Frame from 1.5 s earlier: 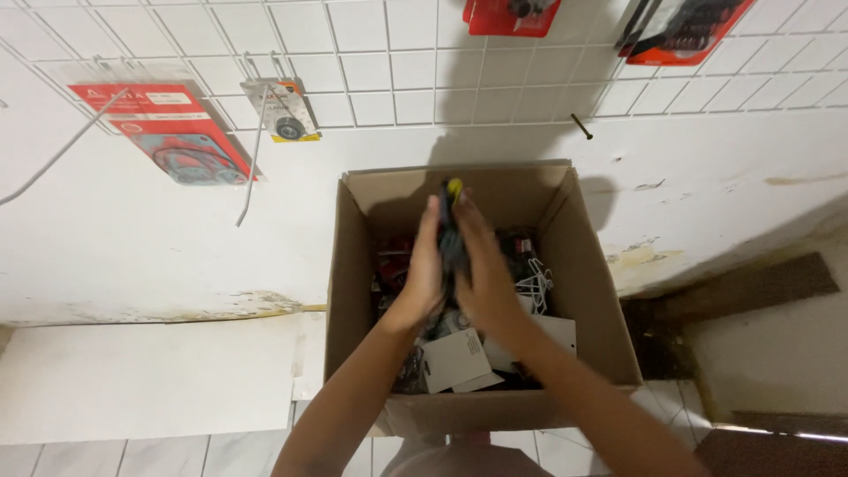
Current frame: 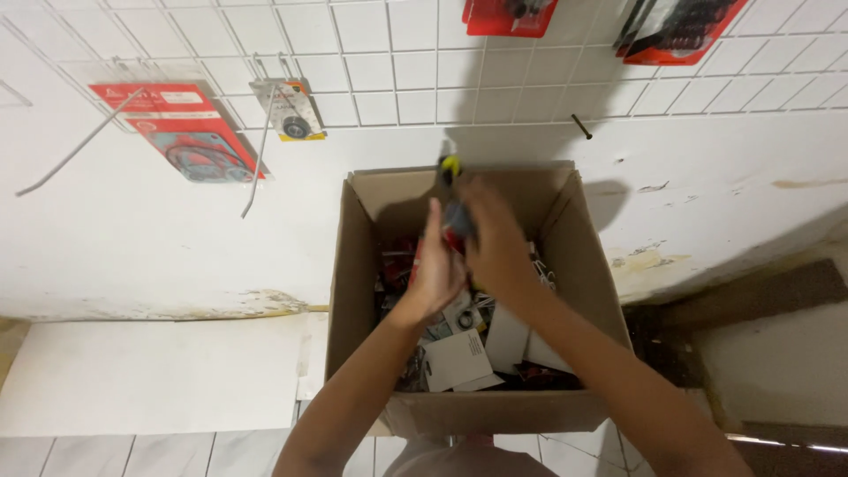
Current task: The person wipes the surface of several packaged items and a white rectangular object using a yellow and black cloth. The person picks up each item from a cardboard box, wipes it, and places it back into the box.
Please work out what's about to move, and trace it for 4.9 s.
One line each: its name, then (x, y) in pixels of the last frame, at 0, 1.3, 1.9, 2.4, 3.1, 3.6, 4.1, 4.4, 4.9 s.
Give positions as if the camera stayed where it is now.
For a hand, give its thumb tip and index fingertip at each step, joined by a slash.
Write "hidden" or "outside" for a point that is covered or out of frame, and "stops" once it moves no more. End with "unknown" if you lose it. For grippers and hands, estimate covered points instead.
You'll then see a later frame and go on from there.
yellow and black cloth: (454, 201) (489, 257) (456, 229) (495, 230) (465, 280) (447, 244) (467, 213) (454, 234) (471, 214)
small red and clear blister packs: (450, 245) (448, 226) (450, 230) (452, 233) (455, 221) (472, 220) (458, 240) stops
left hand: (427, 189)/(474, 190) (406, 188)/(458, 185) (434, 184)/(455, 191) (445, 185)/(454, 179) (419, 187)/(453, 200) (431, 203)/(477, 212) (443, 194)/(459, 203) (451, 227)/(470, 205) (471, 237)/(460, 197)
right hand: (465, 228)/(454, 186) (507, 282)/(485, 245) (467, 244)/(462, 206) (497, 229)/(489, 189) (477, 308)/(459, 263) (460, 273)/(440, 226) (470, 236)/(463, 193) (472, 265)/(447, 217) (475, 239)/(462, 201)

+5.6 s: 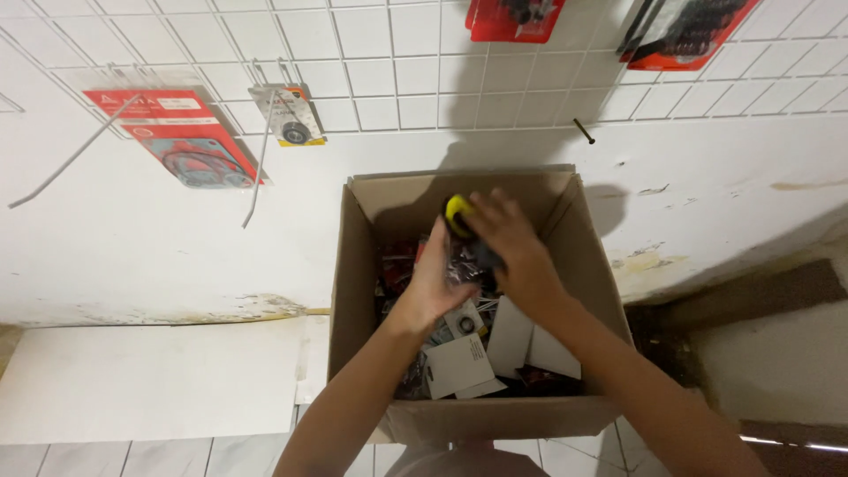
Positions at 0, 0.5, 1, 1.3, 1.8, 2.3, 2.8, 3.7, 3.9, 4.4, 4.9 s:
yellow and black cloth: (472, 236) (452, 245) (443, 279) (464, 248) (435, 290) (449, 229) (475, 204) (532, 308) (534, 305) (450, 297) (501, 249)
small red and clear blister packs: (460, 257) (477, 229) (463, 236) (463, 238) (468, 242) (466, 243) (463, 244) (486, 250) (474, 260) (471, 249) (469, 278)
left hand: (441, 200)/(479, 216) (453, 204)/(476, 220) (444, 229)/(450, 203) (436, 194)/(484, 214) (438, 203)/(483, 222) (451, 194)/(466, 208) (449, 184)/(451, 200) (478, 257)/(449, 219) (484, 282)/(460, 241) (492, 312)/(463, 244) (480, 318)/(473, 258)
right hand: (474, 259)/(456, 213) (475, 275)/(445, 227) (475, 296)/(441, 271) (491, 263)/(460, 240) (459, 314)/(430, 278) (470, 251)/(436, 211) (487, 225)/(466, 179) (503, 293)/(522, 256) (509, 293)/(527, 279) (467, 301)/(443, 289) (498, 265)/(484, 249)

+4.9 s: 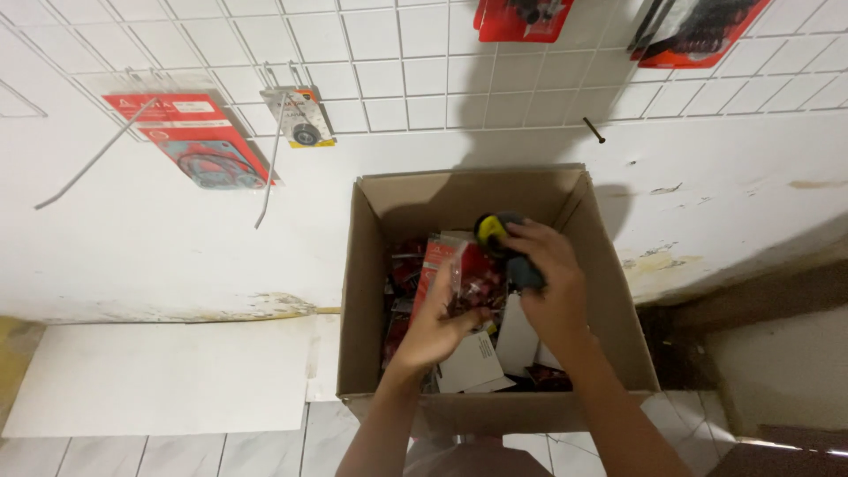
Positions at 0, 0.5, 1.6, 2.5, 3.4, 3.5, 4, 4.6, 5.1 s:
yellow and black cloth: (509, 249) (462, 292) (471, 263) (485, 232) (502, 232) (462, 265) (465, 258) (488, 257) (511, 267)
small red and clear blister packs: (477, 278) (488, 254) (476, 225) hidden (469, 249) (466, 211) (482, 227) (459, 239) (464, 250)
left hand: (488, 319)/(481, 259) (471, 316)/(478, 275) (436, 254)/(451, 233) (456, 241)/(463, 235) (455, 265)/(463, 239) (437, 247)/(467, 232) (443, 253)/(436, 237) (431, 235)/(423, 222) (453, 244)/(466, 231)
right hand: (506, 265)/(492, 250) (483, 297)/(462, 281) (484, 301)/(481, 248) (473, 254)/(483, 206) (493, 235)/(507, 189) (457, 296)/(466, 240) (460, 289)/(466, 240) (492, 240)/(497, 207) (532, 225)/(517, 236)

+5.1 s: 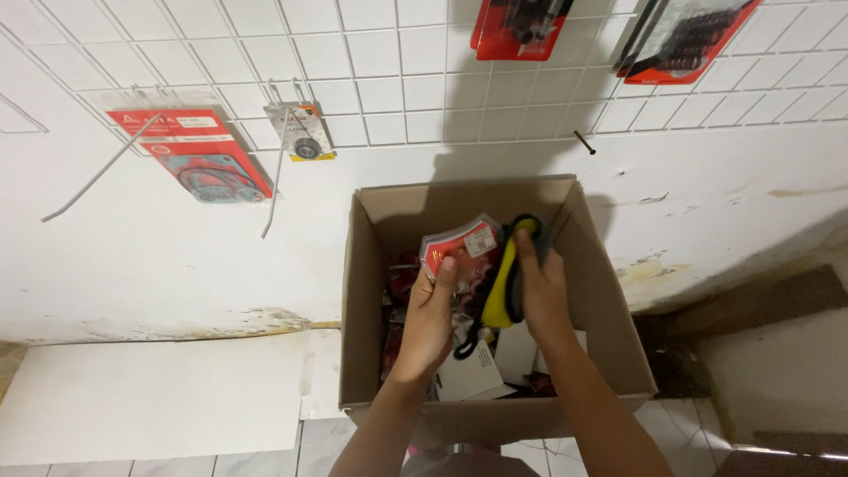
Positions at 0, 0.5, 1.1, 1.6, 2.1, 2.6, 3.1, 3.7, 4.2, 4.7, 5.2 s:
yellow and black cloth: (509, 278) (519, 246) (464, 251) (453, 280) (447, 278) (449, 259) (461, 255) (497, 290) (480, 271) (487, 243) (475, 240)
small red and clear blister packs: (462, 262) (468, 270) (449, 257) (456, 234) (455, 240) (472, 229) (441, 260) (418, 244) (439, 245) (466, 250) (464, 234)
left hand: (452, 257)/(464, 243) (453, 253)/(462, 243) (427, 238)/(463, 234) (412, 250)/(462, 238) (411, 255)/(456, 245) (424, 241)/(437, 244) (452, 248)/(439, 230) (374, 238)/(398, 228) (419, 264)/(441, 228) (454, 254)/(484, 231) (442, 235)/(481, 211)
right hand: (528, 237)/(514, 247) (521, 216)/(525, 217) (465, 278)/(467, 229) (447, 316)/(440, 267) (454, 317)/(436, 267) (467, 293)/(455, 244) (464, 267)/(456, 214) (508, 268)/(509, 246) (489, 289)/(488, 238) (488, 255)/(477, 208) (485, 251)/(477, 199)

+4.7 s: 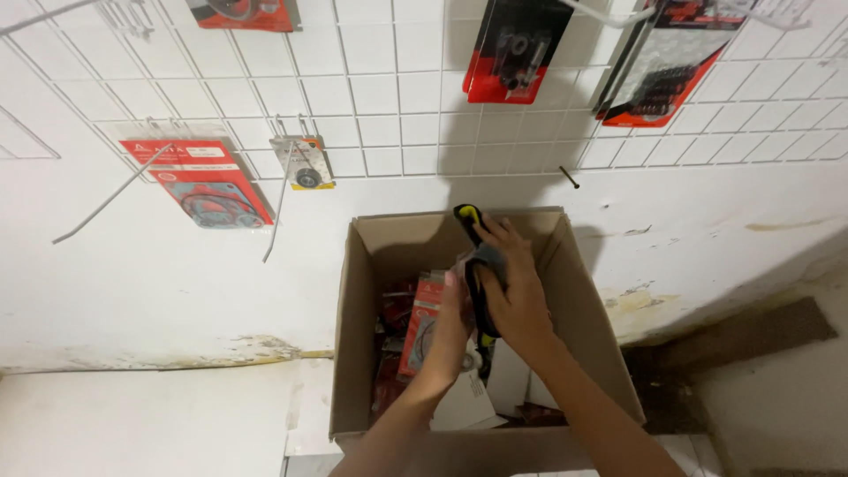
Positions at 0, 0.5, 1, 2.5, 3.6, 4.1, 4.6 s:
yellow and black cloth: (482, 269) (471, 266) (471, 276) (462, 262) (461, 276) (466, 271) (467, 273)
small red and clear blister packs: (462, 276) (461, 260) (460, 264) hidden hidden (448, 260) (453, 262)
left hand: (451, 279)/(479, 258) (440, 260)/(477, 238) (430, 259)/(481, 244) (439, 256)/(450, 254) (438, 249)/(439, 251) (434, 238)/(435, 240) (442, 239)/(441, 244)
right hand: (484, 281)/(473, 236) (480, 277)/(473, 228) (475, 288)/(470, 238) (471, 275)/(462, 232) (475, 281)/(457, 244) (477, 277)/(459, 240) (486, 276)/(466, 241)

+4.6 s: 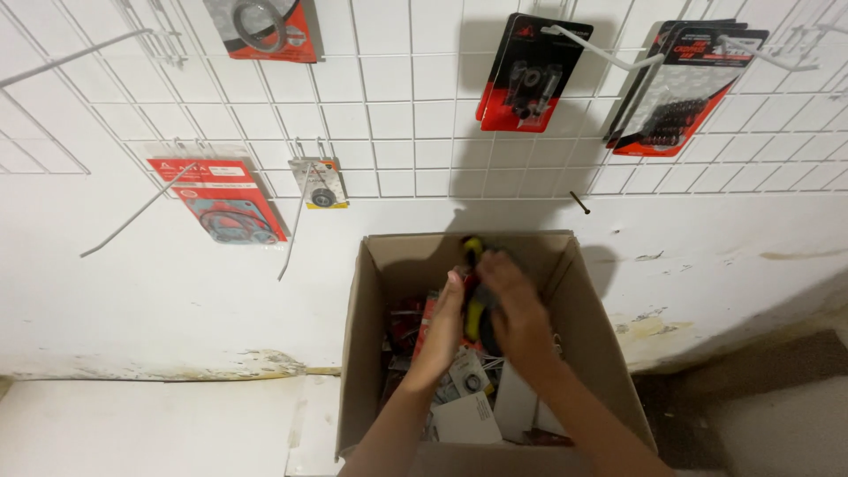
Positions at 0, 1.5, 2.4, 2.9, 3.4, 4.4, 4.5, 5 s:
yellow and black cloth: (478, 294) (490, 352) (486, 309) (503, 337) (475, 268) (461, 309) (459, 317) (515, 335)
small red and clear blister packs: (464, 282) (444, 263) (454, 266) (444, 262) (459, 278) (457, 268) (456, 274) (454, 283)
left hand: (454, 260)/(452, 264) (397, 261)/(435, 245) (426, 259)/(435, 252) (424, 262)/(430, 243) (441, 269)/(468, 264) (423, 259)/(459, 249) (423, 264)/(473, 254) (427, 259)/(462, 249)
right hand: (497, 297)/(478, 262) (504, 328)/(491, 295) (516, 330)/(488, 310) (519, 339)/(498, 300) (492, 287)/(475, 236) (481, 339)/(457, 295) (482, 347)/(458, 304) (518, 349)/(502, 293)

